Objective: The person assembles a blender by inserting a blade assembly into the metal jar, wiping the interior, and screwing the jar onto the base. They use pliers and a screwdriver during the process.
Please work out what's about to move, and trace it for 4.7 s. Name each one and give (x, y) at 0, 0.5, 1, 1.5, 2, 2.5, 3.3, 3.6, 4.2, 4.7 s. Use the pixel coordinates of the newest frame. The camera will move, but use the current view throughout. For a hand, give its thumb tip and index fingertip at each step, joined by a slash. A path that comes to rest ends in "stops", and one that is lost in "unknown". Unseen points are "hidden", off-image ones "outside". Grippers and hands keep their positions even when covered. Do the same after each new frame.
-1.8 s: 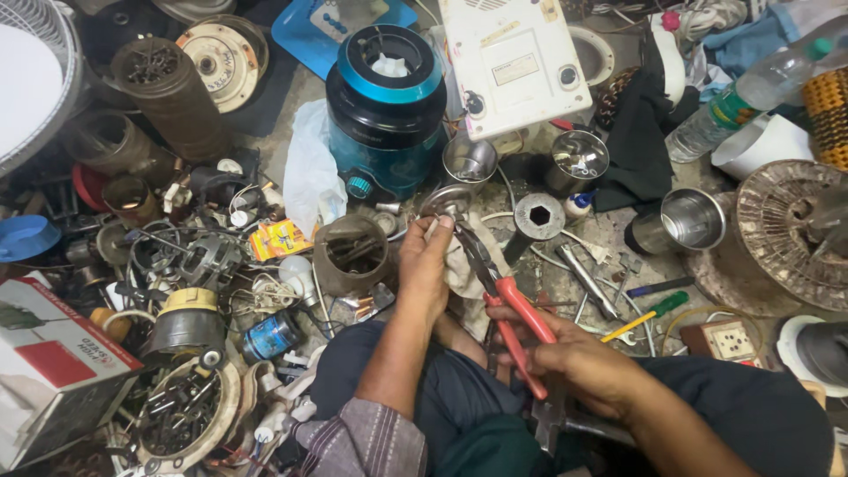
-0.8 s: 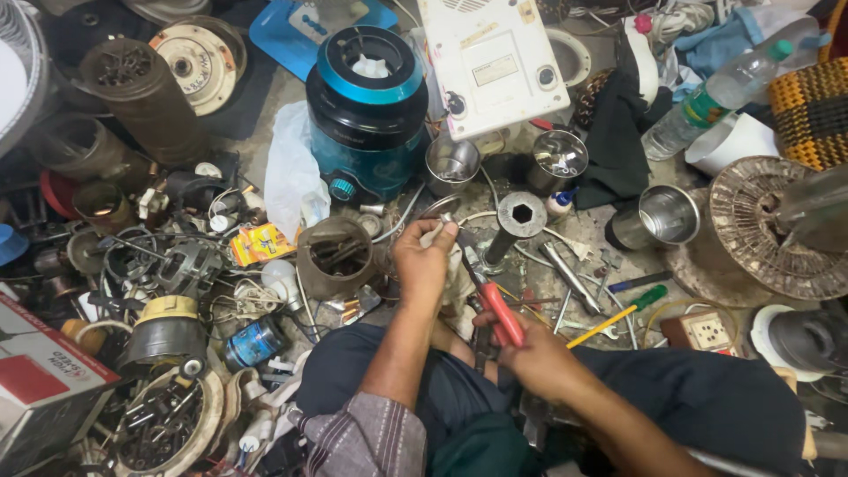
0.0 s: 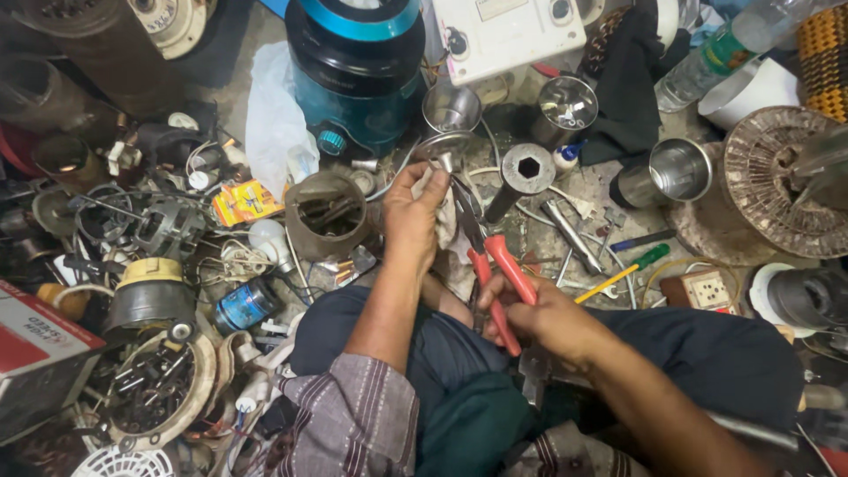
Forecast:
red-handled pliers: (489, 257) (490, 245) (602, 289) (591, 263) (553, 232) stops
steel blade assembly: (443, 148) (439, 143) (545, 167) (606, 192) (700, 194) (718, 202) (651, 253) (629, 257) (563, 254) (677, 258)
dark rubber gasket ring: hidden hidden hidden hidden hidden hidden hidden hidden (846, 273) (804, 276)
left hand: (442, 174)/(438, 168) (442, 181)/(433, 183) (557, 192)/(553, 135) (581, 146)/(628, 145) (748, 204)/(713, 142) (714, 218)/(689, 135) (662, 296)/(658, 210) (627, 269)/(616, 225) (561, 227)/(573, 223) (664, 241)/(671, 213)
right hand: (501, 318)/(486, 305) (504, 322)/(491, 307) (680, 377)/(629, 340) (632, 301)/(615, 279) (715, 218)/(705, 177) (776, 212)/(756, 188) (672, 256)/(656, 238) (667, 276)/(658, 250) (832, 294)/(845, 289) (824, 279)/(831, 279)

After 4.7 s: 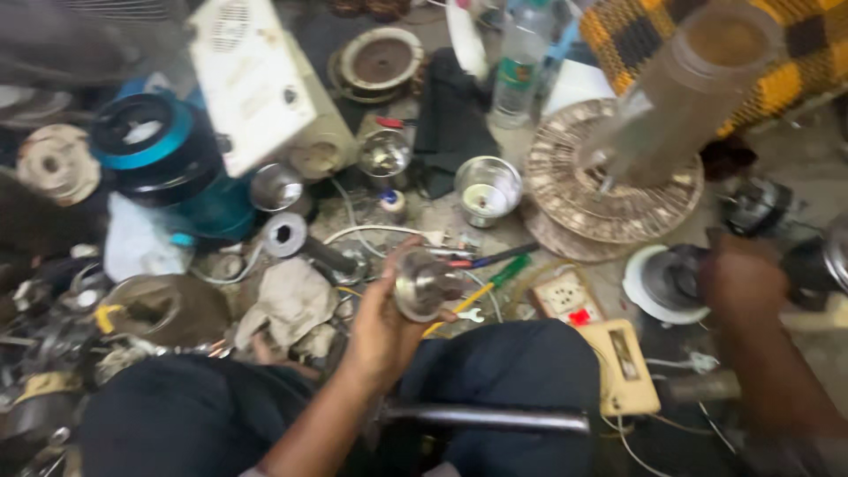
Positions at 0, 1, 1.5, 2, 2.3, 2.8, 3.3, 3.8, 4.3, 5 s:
steel blade assembly: (424, 284) (359, 303) (371, 300) (394, 278) (404, 267) (405, 272) (388, 273) (373, 287) (382, 282) (406, 289)
round metal jar base: (678, 277) (678, 277) (678, 277) (678, 277) (684, 274) (739, 300) (532, 265) (385, 289) (445, 294) (405, 297)
dark rubber gasket ring: (653, 268) (398, 315) (371, 300) (394, 278) (404, 267) (405, 272) hidden hidden hidden hidden
left hand: (389, 272)/(421, 242) (330, 286)/(372, 273) (341, 276)/(376, 262) (361, 250)/(406, 236) (377, 238)/(417, 228) (379, 242)/(416, 237) (363, 257)/(391, 237) (359, 265)/(389, 240) (354, 263)/(381, 240) (351, 275)/(383, 247)
right hand: (711, 264)/(720, 262) (424, 301)/(429, 282) (390, 284)/(394, 268) (516, 283)/(528, 251) (669, 289)/(713, 271) (778, 322)/(737, 300) (577, 281)/(550, 242) (357, 343)/(436, 253) (450, 327)/(459, 246) (385, 321)/(438, 253)

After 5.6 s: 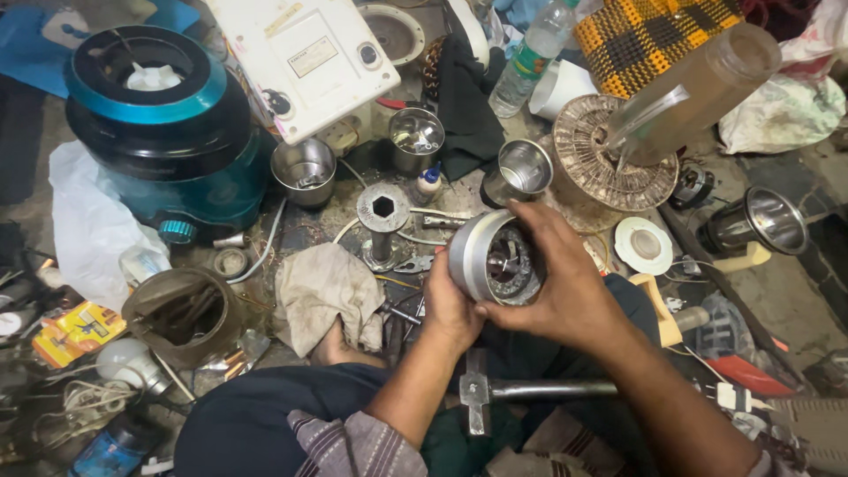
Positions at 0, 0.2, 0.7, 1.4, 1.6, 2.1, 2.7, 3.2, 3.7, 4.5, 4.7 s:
steel blade assembly: (504, 265) (502, 263) (503, 260) (511, 260) (511, 262) (526, 250) (490, 269) (491, 258) (495, 261) (529, 284) (524, 285)
round metal jar base: (496, 260) (500, 258) (508, 258) (517, 256) (520, 258) (532, 254) (572, 238) (596, 268) (583, 281) (537, 287) (532, 288)
left hand: (442, 246)/(474, 229) (449, 245)/(483, 232) (447, 237)/(493, 228) (443, 235)/(494, 230) (454, 232)/(499, 229) (458, 247)/(508, 237) (448, 252)/(476, 240) (463, 243)/(486, 237) (470, 250)/(480, 243) (472, 253)/(515, 249) (469, 252)/(507, 246)
right hand: (487, 311)/(514, 203) (487, 313)/(513, 200) (492, 314)/(515, 201) (501, 310)/(529, 204) (504, 311)/(536, 207) (526, 275)/(561, 206) (652, 216)/(586, 199) (623, 228)/(565, 251) (602, 265)/(581, 268) (559, 260)/(547, 253) (552, 259)/(544, 256)

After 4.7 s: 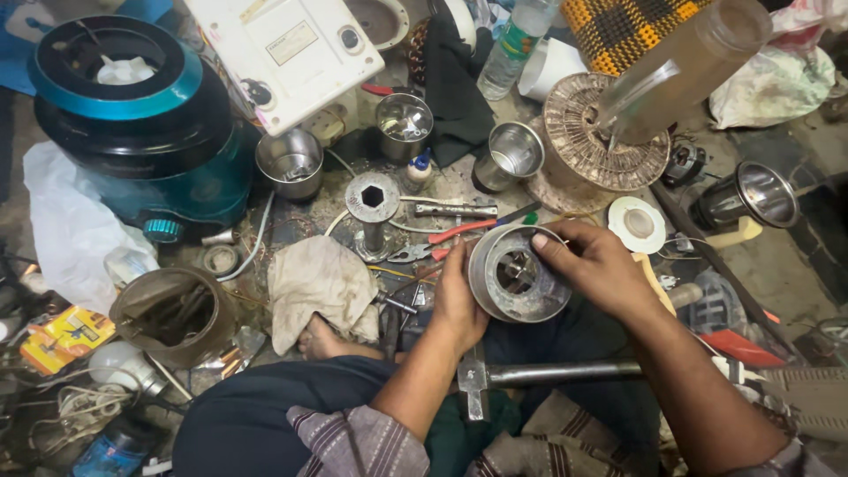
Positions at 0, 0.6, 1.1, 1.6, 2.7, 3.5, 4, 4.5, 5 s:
steel blade assembly: (515, 270) (513, 277) (513, 271) (512, 270) (505, 266) (461, 253) (468, 252) (482, 237) (464, 236)
round metal jar base: (521, 273) (519, 279) (519, 270) (519, 270) (513, 267) (627, 309) (639, 311) (644, 286) (641, 296)
dark rubber gasket ring: hidden hidden hidden hidden hidden hidden hidden (495, 236) (467, 237)
left hand: (458, 240)/(497, 232) (463, 242)/(498, 236) (464, 233)/(509, 236) (459, 224)/(511, 236) (465, 228)/(496, 230) (433, 227)/(450, 234) (435, 231)/(463, 236) (465, 232)/(473, 208) (434, 218)/(472, 212)
right hand: (541, 243)/(533, 240) (549, 252)/(541, 236) (540, 243)/(538, 226) (529, 242)/(523, 227) (521, 230)/(510, 224) (638, 280)/(635, 280) (664, 277)/(659, 256) (627, 323)/(663, 240) (620, 323)/(661, 249)

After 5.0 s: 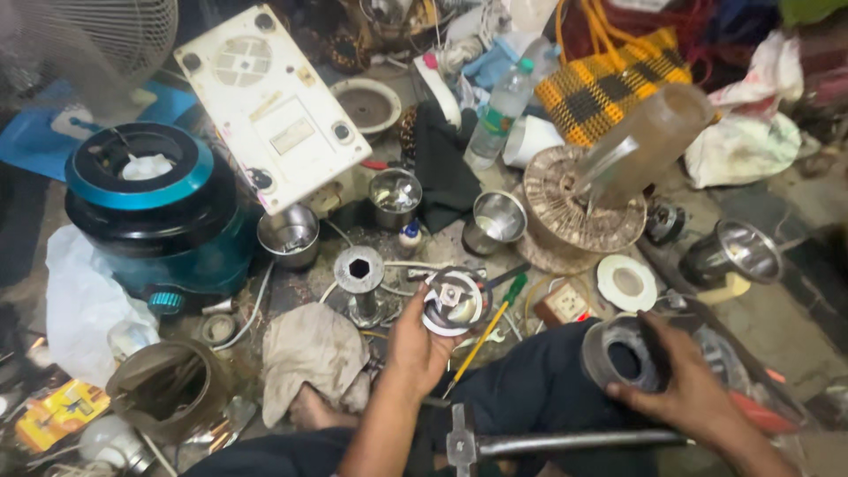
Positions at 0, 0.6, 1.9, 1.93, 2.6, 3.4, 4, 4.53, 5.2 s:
steel blade assembly: (452, 301) (474, 310) (480, 315) (481, 316) (634, 326) (506, 332) (497, 331) (493, 322) (483, 317)
round metal jar base: (625, 358) (622, 352) (622, 352) (622, 352) (622, 352) (486, 329) (486, 330) (479, 326) (475, 321)
dark rubber gasket ring: (454, 302) (474, 310) hidden hidden hidden hidden hidden hidden hidden
left hand: (423, 284)/(459, 277) (432, 290)/(473, 283) (446, 295)/(475, 278) (447, 296)/(475, 280) (574, 372)/(555, 312) (437, 318)/(472, 308) (438, 318)/(473, 307) (431, 318)/(468, 308) (427, 313)/(466, 303)
right hand: (611, 386)/(643, 309) (482, 358)/(488, 279) (474, 344)/(482, 291) (475, 344)/(481, 293) (631, 333)/(646, 301) (506, 349)/(530, 321) (497, 346)/(513, 316) (487, 342)/(507, 308) (505, 330)/(504, 302)

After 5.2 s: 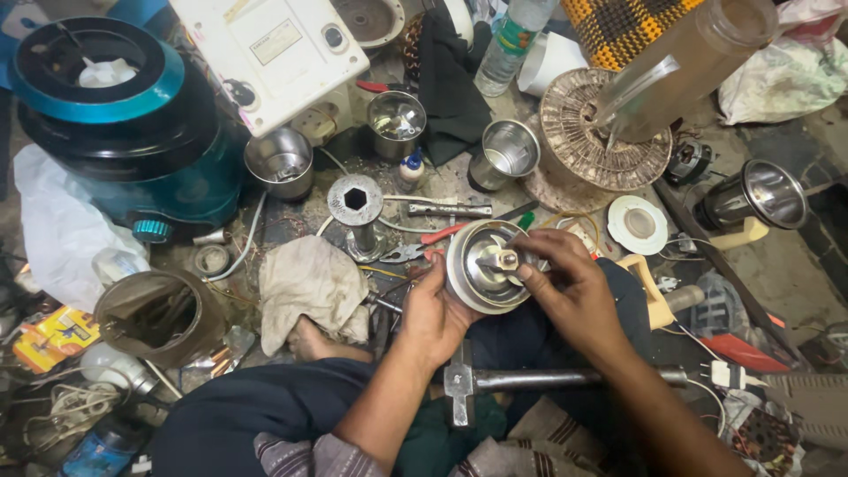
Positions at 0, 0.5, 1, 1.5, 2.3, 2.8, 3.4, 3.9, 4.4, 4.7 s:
steel blade assembly: (496, 262) (493, 265) (484, 261) (521, 247) (608, 235) (585, 236) (546, 251) (545, 239) (632, 299) (553, 236)
round metal jar base: (489, 266) (487, 270) (480, 264) (467, 259) (477, 249) (463, 267) (461, 293) (476, 286) (468, 270) (384, 237)
left hand: (435, 255)/(477, 247) (433, 254)/(471, 243) (426, 252)/(459, 239) (418, 249)/(453, 237) (477, 293)/(489, 282) (413, 247)/(437, 234) (460, 255)/(445, 241) (429, 236)/(449, 236) (411, 238)/(432, 233) (290, 203)/(300, 196)
right hand: (519, 276)/(520, 247) (518, 292)/(512, 244) (526, 285)/(520, 239) (543, 259)/(552, 235) (633, 242)/(642, 225) (610, 250)/(621, 228) (567, 266)/(578, 233) (558, 246)/(576, 221) (646, 304)/(665, 289) (559, 240)/(574, 216)

